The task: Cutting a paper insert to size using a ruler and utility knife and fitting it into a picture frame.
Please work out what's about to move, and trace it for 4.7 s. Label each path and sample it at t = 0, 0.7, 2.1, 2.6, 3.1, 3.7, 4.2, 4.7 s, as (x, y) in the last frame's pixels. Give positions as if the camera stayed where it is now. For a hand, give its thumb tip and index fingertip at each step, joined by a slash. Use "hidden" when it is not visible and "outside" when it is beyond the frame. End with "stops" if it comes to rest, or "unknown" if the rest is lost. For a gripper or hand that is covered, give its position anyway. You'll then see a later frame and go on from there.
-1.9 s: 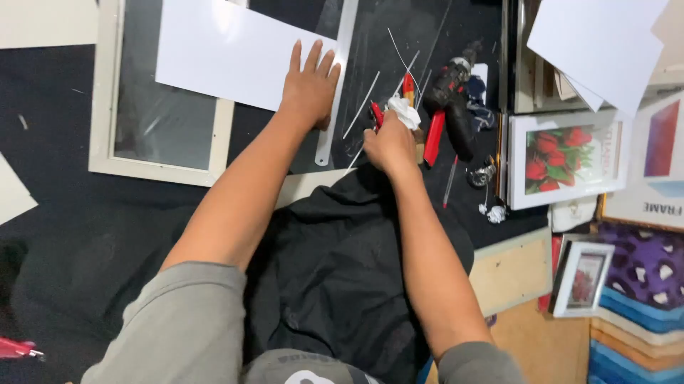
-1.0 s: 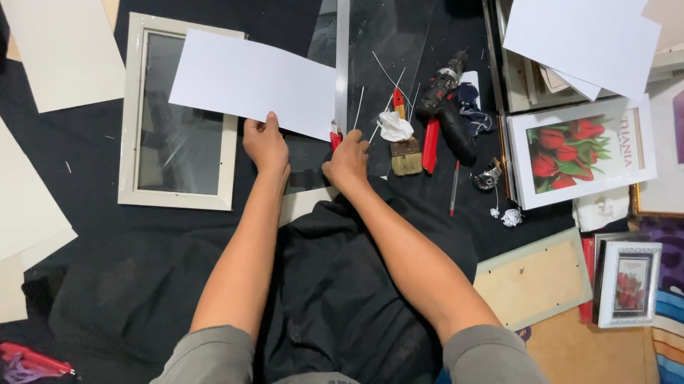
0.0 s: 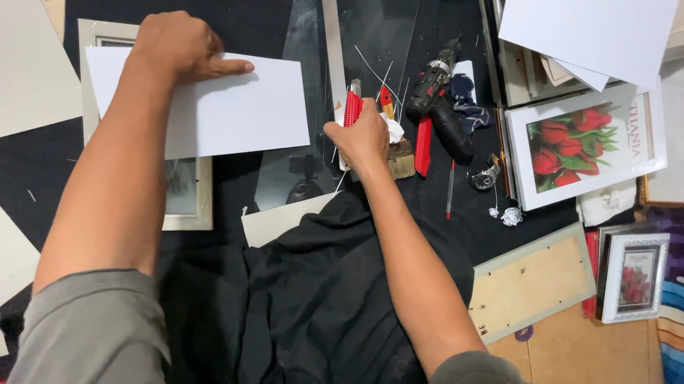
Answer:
white paper sheet: (201, 105) (239, 76) (235, 72) stops
long metal ruler: (333, 48) (322, 57) (327, 54) stops
red utility knife: (353, 108) (338, 123) (308, 146) (313, 140) (317, 144) (305, 152) stops
left hand: (253, 67)/(212, 65) (286, 58)/(267, 2) (315, 99)/(320, 67) (322, 107)/(324, 69) (320, 106)/(323, 71) (317, 100)/(322, 69) stops
right hand: (333, 127)/(352, 122) (321, 126)/(333, 136) (303, 155)/(320, 157) (308, 156)/(326, 130) (311, 151)/(341, 135) (305, 165)/(324, 148) stops

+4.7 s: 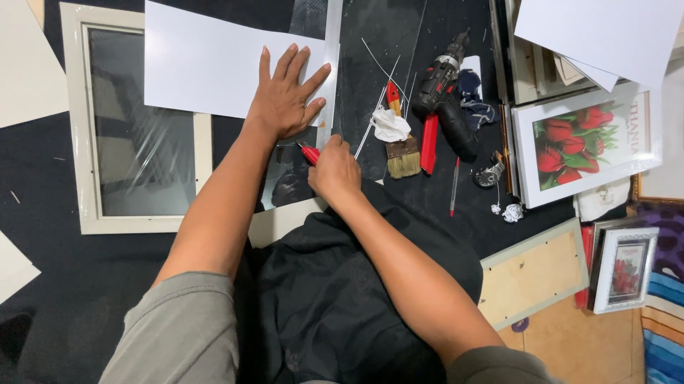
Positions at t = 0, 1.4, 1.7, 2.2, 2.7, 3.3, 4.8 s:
red utility knife: (310, 155) (308, 157) (307, 156) (308, 156) (321, 147) (363, 106) (354, 85)
left hand: (325, 99)/(330, 64) (325, 98)/(330, 64) (325, 99)/(330, 64) (326, 98)/(331, 64) (326, 99)/(330, 65) (323, 135)/(329, 68) (302, 113)/(319, 70)
right hand: (313, 169)/(331, 146) (314, 172)/(328, 151) (314, 171)/(328, 151) (315, 171)/(328, 151) (327, 159)/(333, 150) (357, 107)/(359, 116) (348, 96)/(343, 99)

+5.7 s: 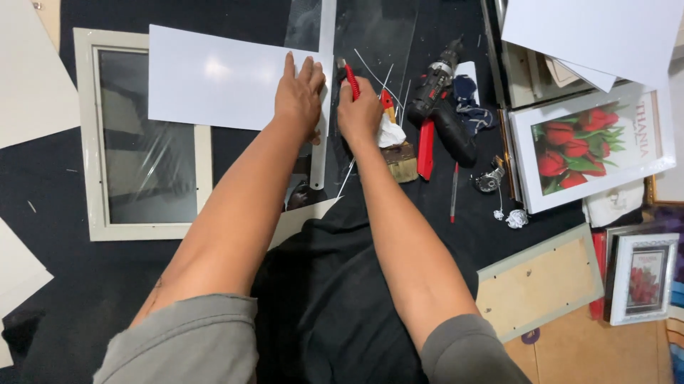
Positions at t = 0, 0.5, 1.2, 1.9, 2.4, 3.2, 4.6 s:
white paper sheet: (235, 80) (235, 80) (235, 80) (235, 80) (235, 80) (236, 80) (311, 70)
long metal ruler: (326, 59) (326, 59) (326, 59) (326, 59) (326, 59) (325, 33) (320, 27)
red utility knife: (352, 82) (341, 68) (338, 90) (330, 163) (366, 147) stops
left hand: (319, 144)/(321, 86) (321, 145)/(326, 85) (320, 142)/(323, 86) (316, 130)/(327, 90) (296, 191)/(279, 155) (166, 134)/(158, 112) (173, 170)/(205, 171)
right hand: (348, 82)/(345, 83) (340, 80)/(349, 56) (336, 102)/(345, 79) (328, 176)/(336, 153) (311, 167)/(339, 138) (306, 152)/(324, 128) (340, 97)/(344, 112)

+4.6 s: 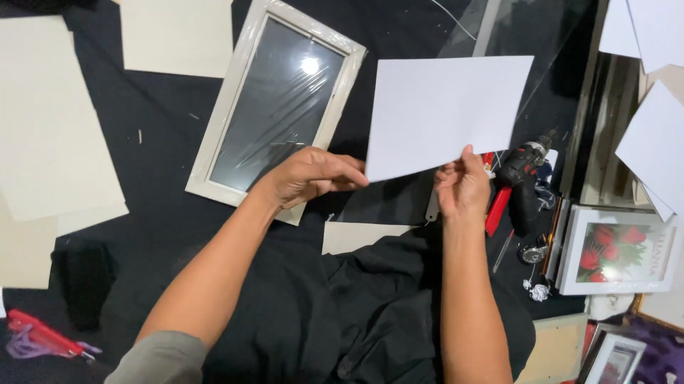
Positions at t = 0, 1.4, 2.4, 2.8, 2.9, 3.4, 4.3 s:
white paper sheet: (447, 112) (357, 179) (324, 162) (274, 126) (278, 124) (299, 113) (301, 108)
left hand: (344, 168)/(361, 176) (338, 147)/(299, 104) (217, 106)/(196, 76) (190, 116)/(166, 100) (188, 114)/(165, 98) (209, 124)/(178, 118) (222, 120)/(195, 117)
right hand: (468, 147)/(467, 160) (390, 170)/(388, 161) (365, 159)/(357, 160) (310, 133)/(327, 116) (313, 129)/(327, 112) (323, 120)/(334, 109) (321, 124)/(338, 111)

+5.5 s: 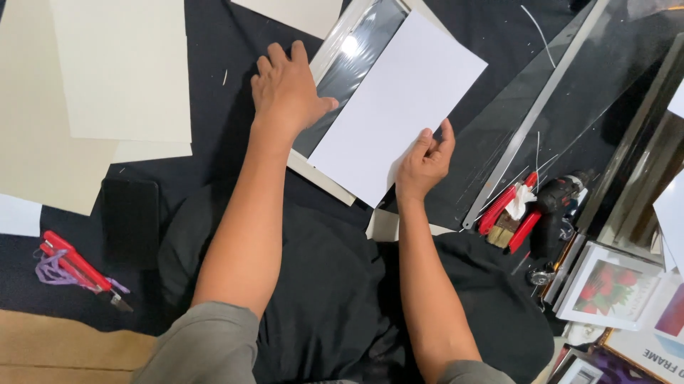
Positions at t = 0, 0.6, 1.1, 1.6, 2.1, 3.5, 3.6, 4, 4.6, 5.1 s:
white paper sheet: (398, 109) (391, 115) (406, 118) (343, 119) (345, 118) (440, 131) (436, 99) (427, 110) (429, 116) (427, 119)
long metal ruler: (541, 105) (541, 105) (541, 105) (541, 105) (541, 105) (541, 105) (541, 105) (541, 105) (518, 142) (522, 139)
left hand: (335, 102)/(297, 47) (340, 112)/(304, 49) (330, 86)/(302, 56) (318, 84)/(299, 100) (309, 92)/(306, 94) (405, 121)/(398, 114) (408, 115)/(397, 110) (419, 149)/(409, 141) (431, 164)/(419, 161) (429, 169)/(415, 164)
right hand: (430, 134)/(446, 124) (430, 137)/(444, 130) (447, 143)/(458, 134) (387, 138)/(397, 130) (384, 140)/(394, 130) (471, 203)/(474, 183) (489, 197)/(474, 182) (489, 172)/(483, 172) (476, 202)/(491, 199) (471, 197)/(482, 190)

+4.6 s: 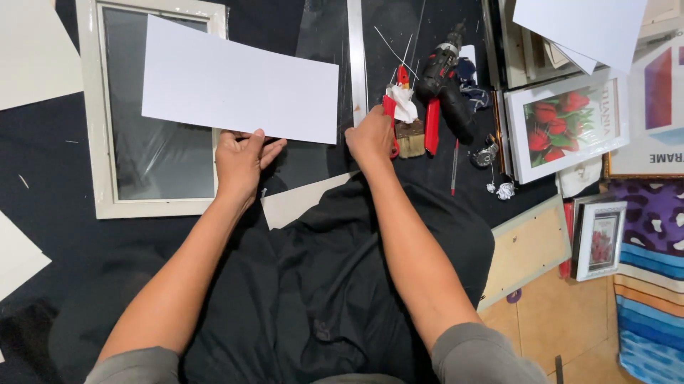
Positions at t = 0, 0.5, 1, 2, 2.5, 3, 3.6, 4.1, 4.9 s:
long metal ruler: (356, 48) (342, 45) (335, 49) (335, 49) (337, 52) (335, 55) (338, 55) stops
red utility knife: (390, 119) (390, 119) (388, 110) (377, 104) (344, 137) (358, 120) stops
left hand: (257, 130)/(251, 133) (262, 134)/(255, 138) (271, 141)/(262, 145) (325, 145)/(324, 112) (334, 124)/(336, 77) (339, 122)/(340, 76) stops
right hand: (357, 130)/(373, 117) (330, 132)/(346, 116) (378, 128)/(400, 113) (366, 117)/(372, 98) (335, 157)/(353, 138) (336, 146)/(361, 130) stops

